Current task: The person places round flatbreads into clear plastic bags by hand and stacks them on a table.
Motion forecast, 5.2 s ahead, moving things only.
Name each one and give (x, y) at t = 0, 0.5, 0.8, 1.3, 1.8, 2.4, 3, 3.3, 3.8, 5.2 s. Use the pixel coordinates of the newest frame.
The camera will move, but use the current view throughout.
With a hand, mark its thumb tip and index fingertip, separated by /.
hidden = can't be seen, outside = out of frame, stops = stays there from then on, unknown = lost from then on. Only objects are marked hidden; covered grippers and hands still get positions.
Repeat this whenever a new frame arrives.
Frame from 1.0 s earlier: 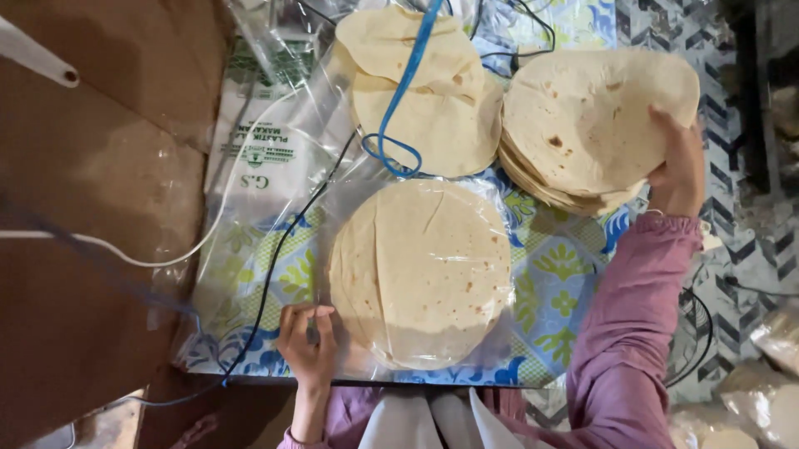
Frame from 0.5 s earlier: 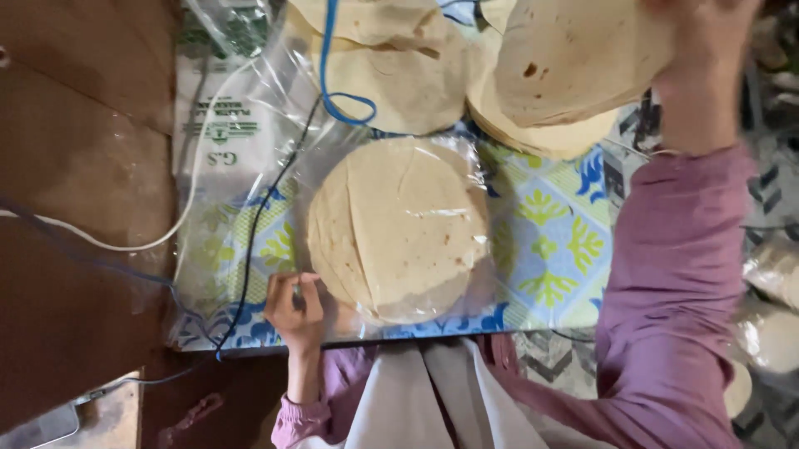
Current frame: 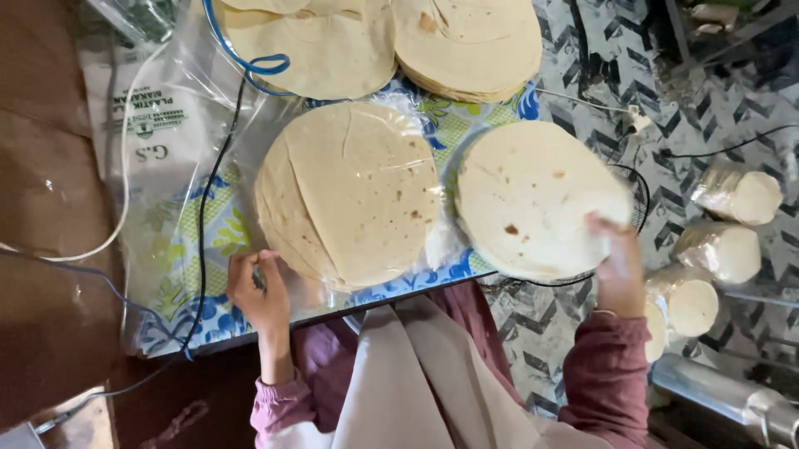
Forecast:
small stack of round flatbreads: (541, 203) (526, 206) (516, 201) (509, 195) stops
round flatbread with dark brown spot: (544, 200) (528, 200) (520, 194) (517, 190) (517, 190) (515, 183) (518, 191) (517, 190) (511, 189) (446, 306)
left hand: (264, 252)/(272, 256) (261, 253)/(268, 256) (257, 254)/(265, 257) (252, 255)/(259, 257) (248, 257)/(257, 258) (251, 254)/(259, 254) (256, 253)/(263, 253) (257, 252)/(264, 254) (254, 252)/(263, 254) (334, 328)/(337, 308)
right hand: (602, 215)/(603, 202) (577, 206)/(602, 210) (581, 187)/(577, 191) (581, 174)/(585, 165) (576, 155)/(575, 149) (575, 153)/(578, 150) (568, 159)/(578, 153) (571, 156)/(579, 153) (561, 160)/(566, 153) (555, 247)/(545, 210)

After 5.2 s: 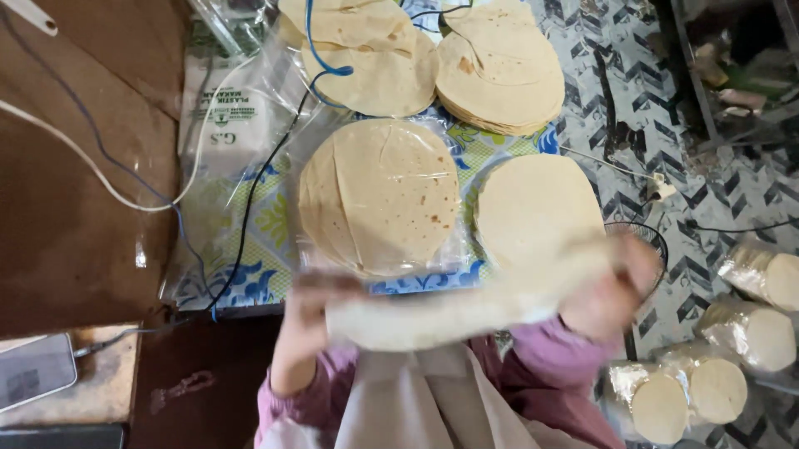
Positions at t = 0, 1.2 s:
round flatbread with dark brown spot: (468, 309) (390, 185)
left hand: (362, 308)/(367, 291) (317, 179)/(313, 189)
right hand: (584, 261)/(578, 225) (443, 157)/(451, 155)

